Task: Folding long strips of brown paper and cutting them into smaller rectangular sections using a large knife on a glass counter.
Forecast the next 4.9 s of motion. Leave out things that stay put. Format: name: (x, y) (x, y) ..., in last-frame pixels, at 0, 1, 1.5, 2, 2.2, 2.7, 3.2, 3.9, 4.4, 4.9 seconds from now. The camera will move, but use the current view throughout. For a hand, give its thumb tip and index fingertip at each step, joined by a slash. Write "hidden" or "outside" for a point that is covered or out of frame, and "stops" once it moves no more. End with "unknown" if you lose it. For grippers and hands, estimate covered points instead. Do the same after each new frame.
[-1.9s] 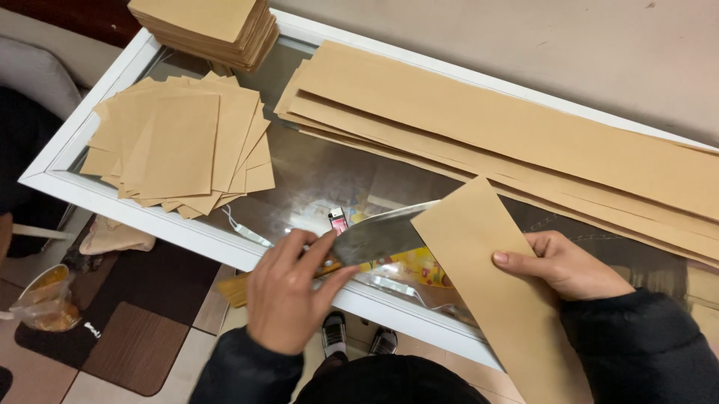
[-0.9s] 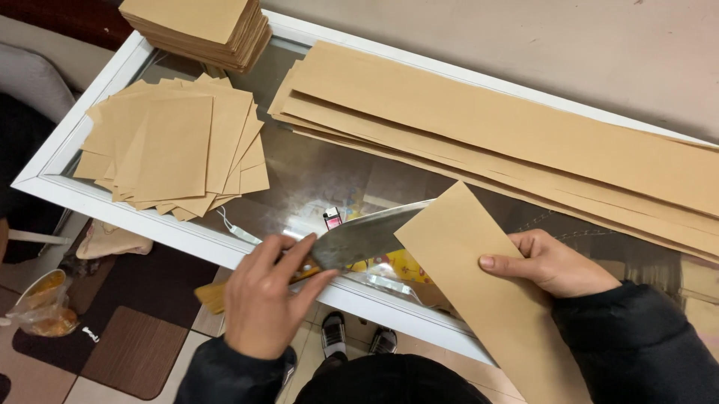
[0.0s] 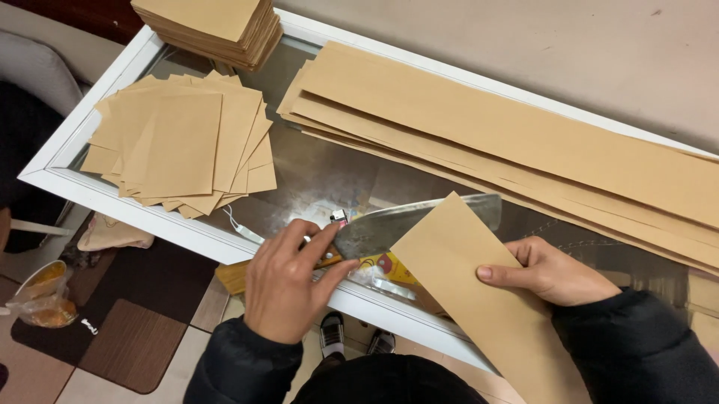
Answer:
large knife with wooden handle: (359, 239) (263, 186) stops
red lighter: (340, 226) (340, 226) (337, 241) (312, 237) stops
brown paper strip: (485, 305) (473, 272) (473, 239) (418, 261) (420, 254) (390, 245) (431, 261) stops
brown paper strip: hidden (468, 278) (503, 278) stops
left hand: (356, 263)/(335, 224) (272, 205)/(243, 183) (359, 269)/(347, 245) (381, 270)/(379, 242) (364, 251)/(372, 241) (297, 238)/(309, 266) (448, 296)/(467, 255) (402, 276)/(399, 232) (393, 268)/(394, 230) (393, 270)/(394, 230)
right hand: (481, 275)/(472, 284) (462, 231)/(500, 240) (487, 208)/(487, 212) (415, 229)/(407, 232) (440, 259)/(448, 232) (510, 274)/(516, 293) (483, 263)/(480, 277) (476, 267)/(499, 288) stops

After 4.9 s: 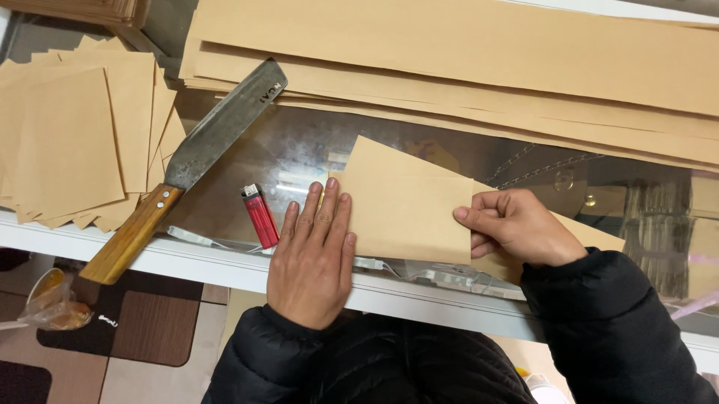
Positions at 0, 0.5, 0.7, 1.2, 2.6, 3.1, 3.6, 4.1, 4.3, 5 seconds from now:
red lighter: (259, 217) (259, 217) (259, 217) (259, 217) (313, 159) (311, 199) (300, 262) (258, 222) (252, 219) (252, 219)
brown paper strip: (400, 219) (399, 219) (399, 222) (365, 218) (371, 220) (372, 221) (377, 221) (385, 214) (386, 214) (366, 263)
left hand: (353, 237)/(346, 192) (356, 240)/(349, 196) (358, 243)/(349, 194) (354, 241)/(339, 189) (317, 170)/(314, 161) (312, 208)/(315, 185) (309, 262)/(306, 249) (271, 228)/(256, 187) (271, 228)/(253, 187) (288, 249)/(294, 200)
right hand: (454, 213)/(475, 232) (459, 212)/(467, 227) (458, 210)/(471, 233) (353, 224)/(348, 200) (322, 256)/(328, 220) (327, 251)/(332, 214) (334, 248)/(333, 216) (371, 234)/(382, 172) (367, 238)/(386, 166) (371, 261)/(390, 271)

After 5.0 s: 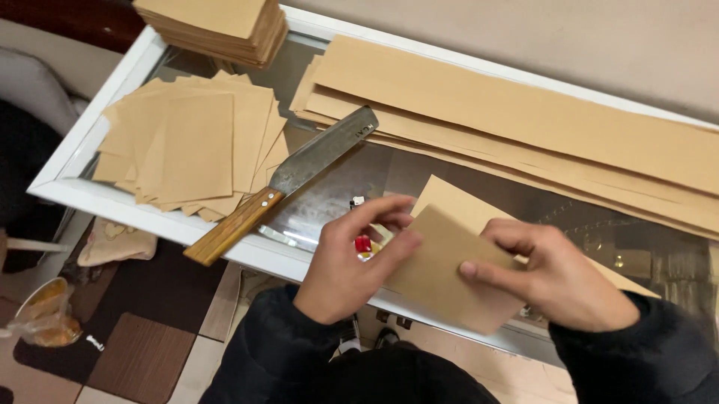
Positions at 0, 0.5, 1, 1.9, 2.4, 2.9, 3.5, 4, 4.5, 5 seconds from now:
large knife with wooden handle: (286, 181) (286, 181) (289, 178) (327, 234) (329, 242) (378, 239) (390, 234) (354, 244) (388, 240) (338, 247)
brown paper strip: (455, 269) (455, 312) (474, 264) (510, 252) (508, 253) (476, 253) (466, 259) (492, 257) (461, 265) (491, 264)
left hand: (416, 237)/(413, 204) (417, 268)/(415, 267) (313, 210)/(293, 185) (323, 259)/(300, 224) (328, 266)/(305, 234) (379, 262)/(353, 231) (391, 257)/(362, 229) (361, 265)/(334, 231) (393, 260)/(365, 227) (348, 272)/(318, 231)
right hand: (462, 266)/(476, 279) (459, 320)/(448, 321) (477, 271)/(465, 278) (515, 253)/(503, 255) (515, 252)/(504, 256) (479, 260)/(472, 261) (467, 266)/(457, 268) (495, 263)/(482, 262) (462, 270)/(453, 275) (493, 270)/(482, 272)

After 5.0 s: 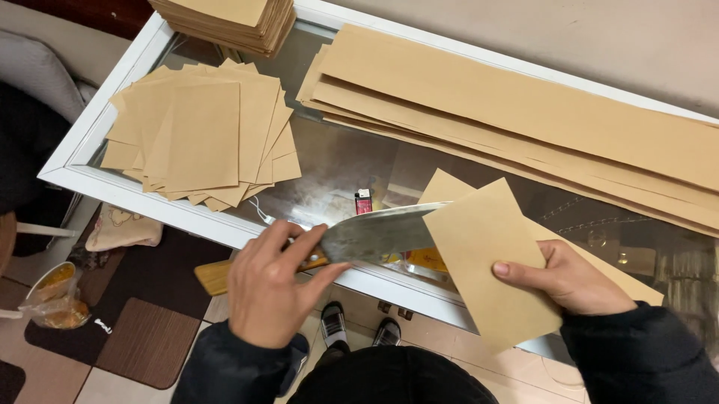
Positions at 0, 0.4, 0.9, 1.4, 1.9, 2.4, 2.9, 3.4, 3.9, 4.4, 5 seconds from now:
large knife with wooden handle: (340, 244) (386, 241) (348, 243) (385, 247) (355, 246) (289, 206) (308, 175) stops
red lighter: (364, 206) (364, 206) (364, 206) (364, 206) (364, 206) (364, 206) (364, 206) (364, 206) (364, 206) (364, 206) (341, 204)
brown paper strip: (493, 264) (459, 275) (481, 272) (458, 286) (467, 293) (468, 282) (442, 248) (403, 218) (216, 135) (211, 131) (211, 131)
brown paper strip: (562, 260) (562, 260) (562, 260) (562, 260) (562, 260) (562, 260) (562, 260) (562, 260) (562, 260) (508, 255) (540, 258)
left hand: (349, 269)/(320, 228) (388, 262)/(364, 227) (355, 265)/(329, 228) (387, 268)/(364, 229) (359, 269)/(333, 232) (294, 232)/(264, 200) (308, 198)/(287, 174) (348, 242)/(343, 204) (186, 154)/(129, 118) (225, 188)/(211, 172) (362, 235)/(356, 223)
right hand: (495, 269)/(484, 271) (462, 279)/(452, 280) (485, 278)/(471, 280) (461, 291)/(446, 284) (466, 297)/(457, 299) (470, 289)/(457, 289) (452, 251)/(434, 260) (409, 221)/(387, 219) (388, 216)/(366, 209) (468, 222)/(476, 198) (485, 257)/(519, 207)

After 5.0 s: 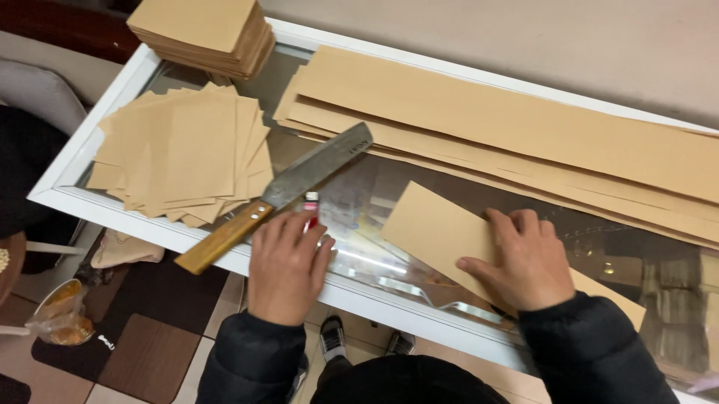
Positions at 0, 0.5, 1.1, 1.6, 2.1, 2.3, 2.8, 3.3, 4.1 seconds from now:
brown paper strip: (506, 264) (493, 250) (379, 215) (421, 237) (427, 244) stops
left hand: (329, 244)/(323, 232) (424, 271)/(403, 236) (288, 201)/(294, 214) (431, 270)/(445, 229) (471, 301)/(455, 245) (420, 257)/(414, 217) (383, 251)/(389, 211) stops
right hand: (458, 264)/(492, 214) (496, 233)/(503, 245) (497, 269)/(508, 283) (479, 254)/(484, 269) (470, 255)/(487, 274) (473, 256)/(493, 275) stops

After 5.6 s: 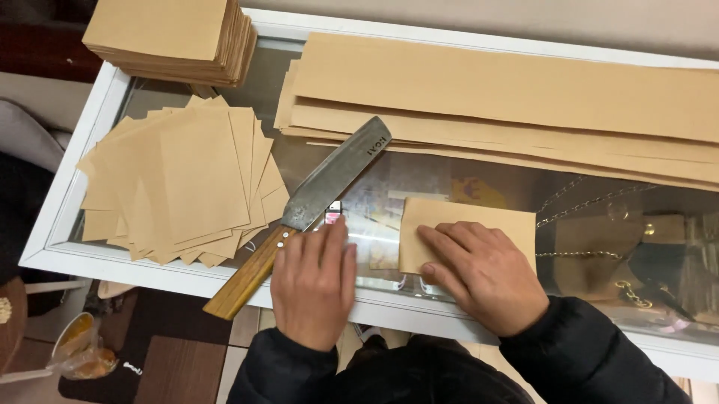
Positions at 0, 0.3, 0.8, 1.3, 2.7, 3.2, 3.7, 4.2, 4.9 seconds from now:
red lighter: (334, 218) (346, 229) (377, 228) (407, 199) (361, 260) (351, 252) stops
brown paper strip: (467, 240) (466, 240) (469, 240) (470, 240) (469, 245) (469, 247) (478, 251) (458, 274) (449, 246)
left hand: (351, 244)/(341, 220) (347, 246)/(344, 240) (393, 237)/(387, 227) (404, 208)/(408, 197) (364, 268)/(360, 227) (357, 256)/(344, 221) (417, 247)/(421, 255) (393, 262)/(394, 265) (298, 246)/(272, 213)
right hand: (423, 269)/(421, 229) (414, 270)/(416, 237) (414, 280)/(416, 237) (412, 274)/(417, 238) (448, 257)/(449, 217) (491, 251)/(507, 219) (513, 270)/(499, 248) (498, 297)/(471, 298) (458, 264)/(448, 268)

